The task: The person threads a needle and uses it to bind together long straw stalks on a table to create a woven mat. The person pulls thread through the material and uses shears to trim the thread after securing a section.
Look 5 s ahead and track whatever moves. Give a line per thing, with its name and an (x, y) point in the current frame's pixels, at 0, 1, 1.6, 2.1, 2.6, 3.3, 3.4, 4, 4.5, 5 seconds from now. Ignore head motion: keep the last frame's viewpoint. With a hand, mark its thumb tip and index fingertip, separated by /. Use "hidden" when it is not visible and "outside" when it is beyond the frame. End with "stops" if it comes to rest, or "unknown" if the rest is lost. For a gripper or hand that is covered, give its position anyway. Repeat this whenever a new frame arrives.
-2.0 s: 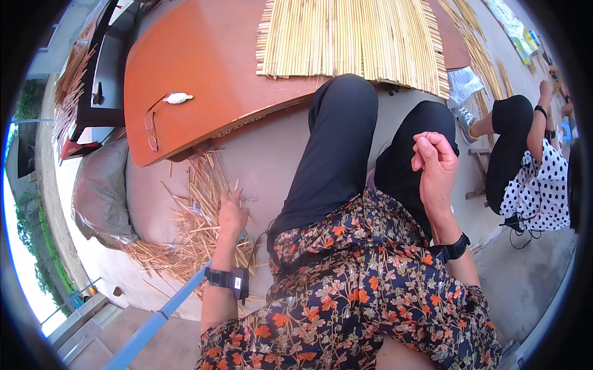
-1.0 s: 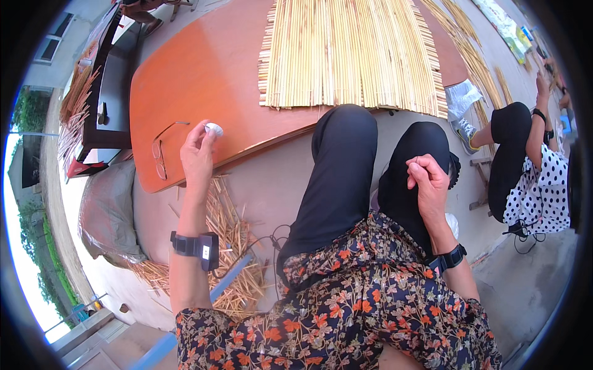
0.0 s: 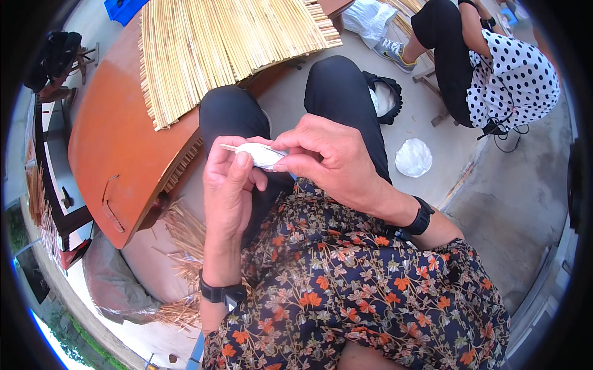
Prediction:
white thread spool on a stick: (258, 155) (252, 152) (235, 149) (233, 151) (225, 180) (181, 183) (176, 182) (130, 163) (126, 137) (126, 137)
sewing needle: hidden hidden (309, 122) (336, 117) (340, 112) (346, 105) (345, 105) (325, 105) (308, 120) (310, 130)
left hand: (242, 151)/(246, 143) (237, 149)/(242, 152) (204, 137)/(223, 130) (202, 141)/(224, 132) (237, 187)/(227, 168) (165, 181)/(190, 174) (162, 179)/(176, 173) (124, 165)/(131, 161) (259, 155)/(252, 121) (284, 157)/(283, 153)
right hand: (286, 161)/(279, 146) (282, 169)/(282, 163) (316, 128)/(310, 133) (345, 120)/(340, 128) unknown

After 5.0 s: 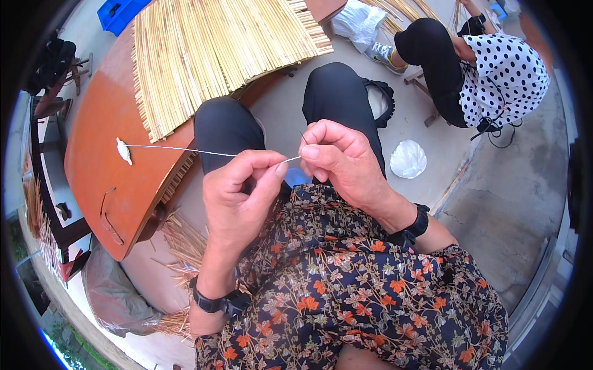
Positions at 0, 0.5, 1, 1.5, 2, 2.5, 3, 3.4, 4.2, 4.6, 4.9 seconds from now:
sewing needle: (305, 140) (286, 134) (212, 122) (134, 99) (136, 111) (117, 106) (97, 101) (81, 128) (100, 116) (109, 110) (117, 106)
left hand: (280, 167)/(279, 163) (246, 168)/(247, 164) (180, 156)/(182, 151) (114, 104)/(115, 100) (135, 122)/(129, 113) (119, 111)/(118, 105) (100, 113)/(104, 104) (76, 135)/(79, 127) (118, 109)/(122, 102) (120, 113)/(122, 105) (114, 115)/(119, 110)
right hand: (307, 148)/(301, 155) (290, 142)/(284, 145) (215, 125)/(221, 126) (135, 95)/(142, 96) (141, 108)/(143, 104) (122, 107)/(115, 100) (125, 113)/(129, 114) (100, 171)/(96, 171) (110, 212)/(108, 206) (131, 134)/(108, 128) (100, 176)/(99, 178)

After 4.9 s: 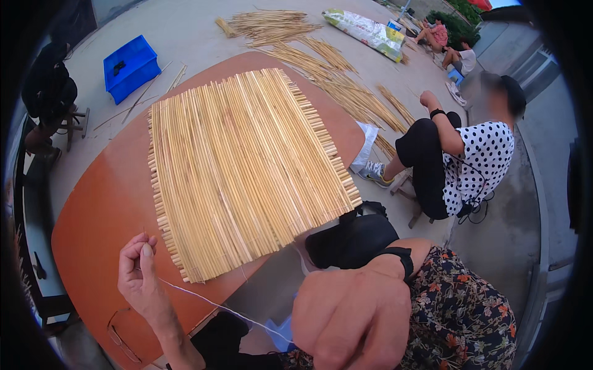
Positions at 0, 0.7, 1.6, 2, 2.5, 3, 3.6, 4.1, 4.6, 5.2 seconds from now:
sewing needle: (145, 237) (149, 239) (147, 234) (150, 235) (141, 233) (137, 235) (138, 236) (142, 238) (179, 252) (178, 266)
left hand: (143, 248)/(147, 243) (146, 248)/(150, 238) (146, 243)/(151, 237) (148, 246)/(154, 240) (140, 246)/(145, 241) (138, 248)/(142, 243) (138, 250)/(143, 244) (145, 252)/(150, 244) (177, 262)/(181, 255) (183, 269)/(167, 244)
right hand: outside (203, 269)/(186, 265) (195, 279)/(181, 265) outside outside outside outside outside (182, 245)/(181, 244) (190, 257)/(188, 253)

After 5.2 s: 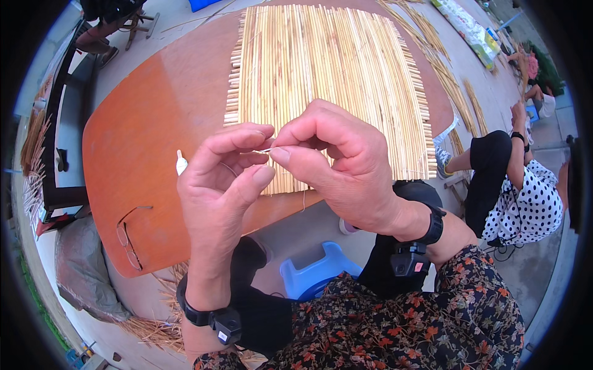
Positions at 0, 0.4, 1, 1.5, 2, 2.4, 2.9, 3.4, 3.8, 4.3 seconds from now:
sewing needle: (262, 164) (262, 169) (248, 160) (266, 159) (266, 151) (268, 154) (266, 155) stops
left hand: (269, 169)/(258, 133) (263, 175)/(255, 145) (247, 153)/(252, 145) (262, 171)/(266, 159) (264, 162)/(269, 155) (266, 163)/(268, 157) (266, 163)/(267, 155) (266, 167)/(265, 157) stops
right hand: (284, 156)/(284, 150) (279, 164)/(281, 162) (279, 159)/(280, 156) (277, 154)/(278, 151) (283, 155)/(289, 155) (285, 155)/(295, 156) stops

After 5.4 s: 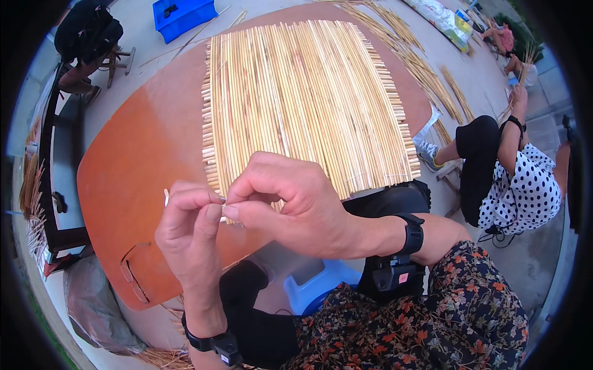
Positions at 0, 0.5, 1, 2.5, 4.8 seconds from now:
left hand: (217, 206)/(213, 202) (206, 197)/(206, 199) (188, 199)/(193, 207) (172, 200)/(182, 202) (226, 212)/(229, 200)
right hand: (236, 211)/(238, 207) (228, 205)/(232, 204) outside (303, 306)/(298, 310) (237, 209)/(244, 205)

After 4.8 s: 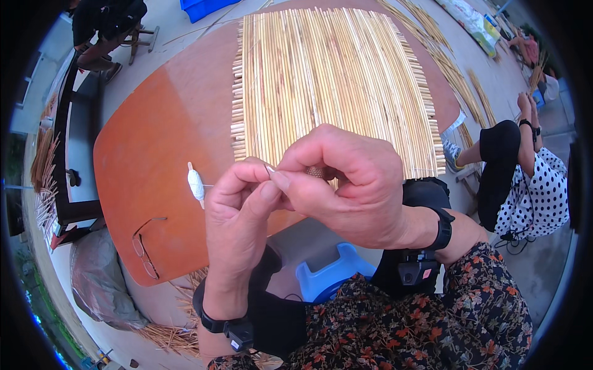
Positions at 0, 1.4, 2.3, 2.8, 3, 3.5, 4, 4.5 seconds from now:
sewing needle: (269, 173) (269, 177) (269, 178) (270, 176) (269, 177) (265, 176) (271, 173) (282, 207)
left hand: (267, 181)/(270, 170) (270, 185)/(271, 180) (272, 189)/(273, 180) (272, 187)/(276, 180) (271, 187)/(274, 181) (268, 186)/(268, 179) (271, 185)/(275, 180) (251, 186)/(250, 167)

